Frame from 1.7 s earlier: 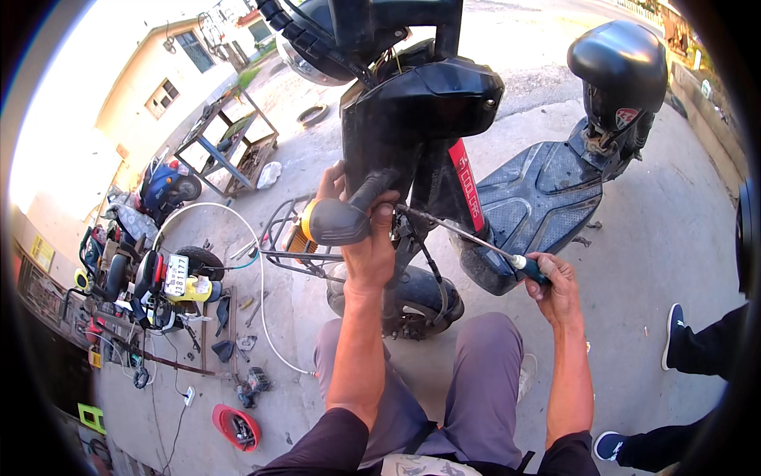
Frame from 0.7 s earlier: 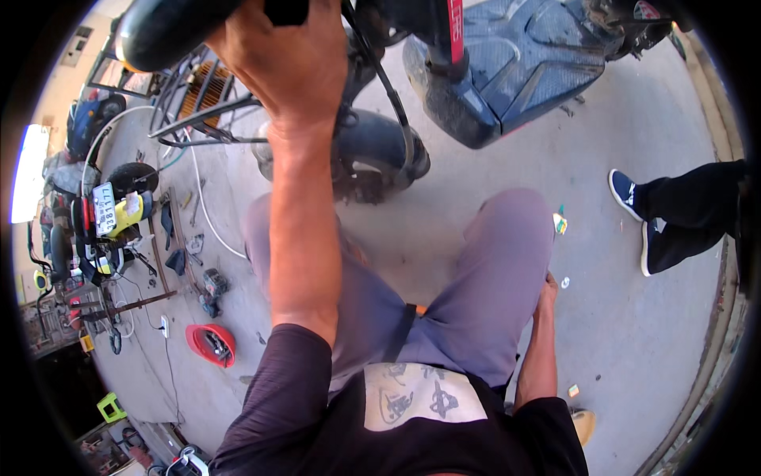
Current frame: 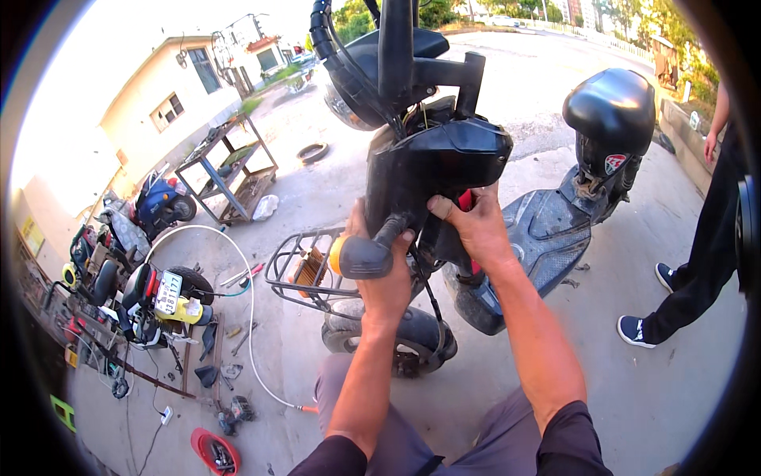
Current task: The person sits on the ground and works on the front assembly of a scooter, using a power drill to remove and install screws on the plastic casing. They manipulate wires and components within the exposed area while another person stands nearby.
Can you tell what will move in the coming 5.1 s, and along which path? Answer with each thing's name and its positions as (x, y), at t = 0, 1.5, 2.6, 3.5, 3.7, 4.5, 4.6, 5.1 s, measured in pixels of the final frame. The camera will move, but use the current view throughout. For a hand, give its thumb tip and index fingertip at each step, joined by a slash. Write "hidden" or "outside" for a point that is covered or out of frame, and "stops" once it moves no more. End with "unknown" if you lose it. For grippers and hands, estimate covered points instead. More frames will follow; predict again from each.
black plastic scooter front casing with turn signal: (422, 173) (422, 169) (415, 165) (408, 188) (406, 209) (413, 170) stops
left hand: (404, 234)/(356, 203) (402, 243)/(358, 204) (384, 127)/(389, 128) (424, 194)/(383, 143) (425, 190)/(394, 143) (421, 206)/(361, 149) (415, 218)/(353, 159) (407, 245)/(357, 174)
right hand: (429, 200)/(467, 156) (418, 209)/(437, 173) (410, 202)/(439, 176) (417, 203)/(437, 165) (414, 203)/(434, 166) (417, 213)/(437, 173) (414, 212)/(439, 175) (410, 212)/(440, 180)

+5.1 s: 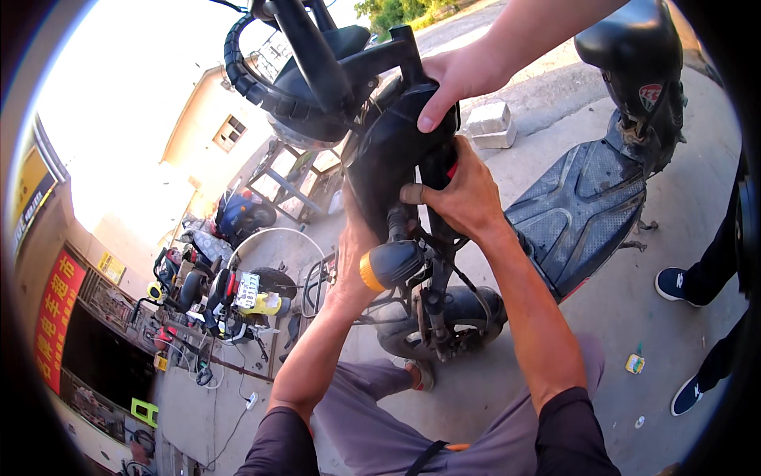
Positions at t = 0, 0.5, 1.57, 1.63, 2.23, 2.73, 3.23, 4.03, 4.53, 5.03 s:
black plastic scooter front casing with turn signal: (398, 152) (394, 150) (406, 149) (403, 144) (396, 147) (392, 148) (397, 149) (394, 153) (387, 182) (380, 208)
left hand: (412, 223)/(354, 167) (403, 215)/(363, 170) (409, 218)/(368, 190) (409, 218)/(368, 190) (399, 238)/(396, 230) (401, 250)/(390, 233) (403, 233)/(373, 198) (396, 265)/(376, 240) (475, 402)/(474, 403) (495, 411)/(489, 410)
right hand: (404, 192)/(440, 154) (402, 186)/(435, 139) (411, 187)/(441, 141) (411, 188)/(441, 141) (404, 186)/(443, 144) (403, 186)/(440, 141) (406, 185)/(439, 139) (392, 190)/(422, 128) unknown

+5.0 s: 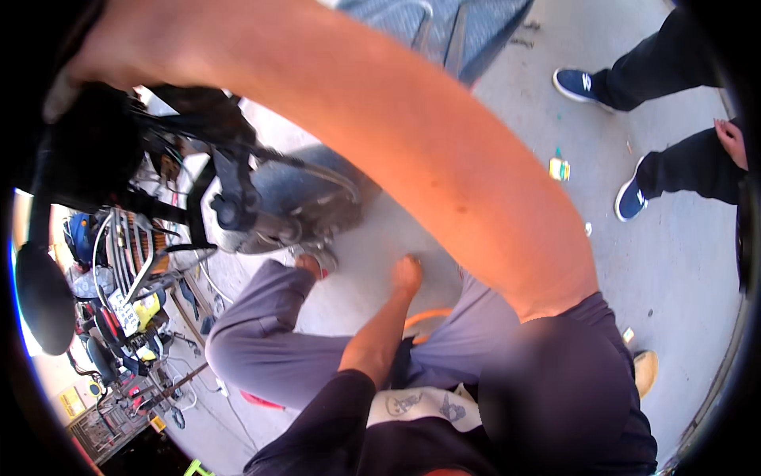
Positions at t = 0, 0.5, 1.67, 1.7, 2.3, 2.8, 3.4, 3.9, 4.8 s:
long screwdriver with green and white handle: hidden hidden hidden hidden (575, 225) (506, 201) (566, 179) (398, 117) (356, 124)

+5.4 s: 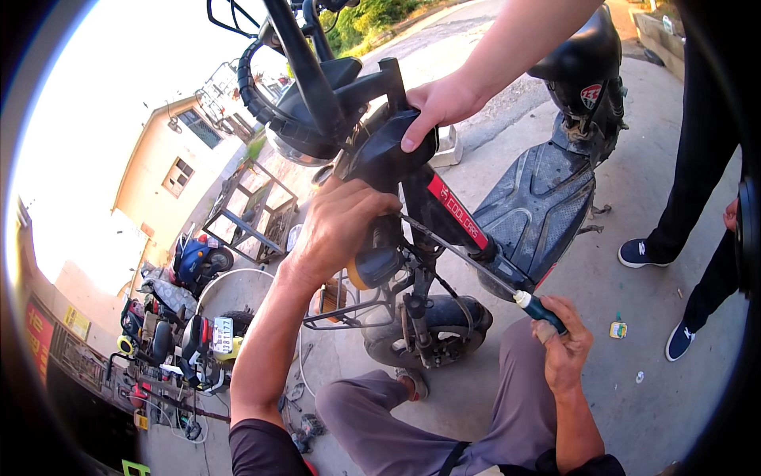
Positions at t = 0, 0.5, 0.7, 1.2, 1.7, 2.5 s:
left hand: (378, 218)/(392, 207) (372, 222)/(391, 208) (373, 220)/(390, 202) (378, 220)/(394, 196) (374, 203)/(390, 180) (373, 196)/(339, 169)
right hand: (539, 327)/(542, 302) (551, 303)/(541, 286) (546, 302)/(534, 287) (547, 303)/(534, 289) (563, 314)/(551, 301) (559, 308)/(548, 292)

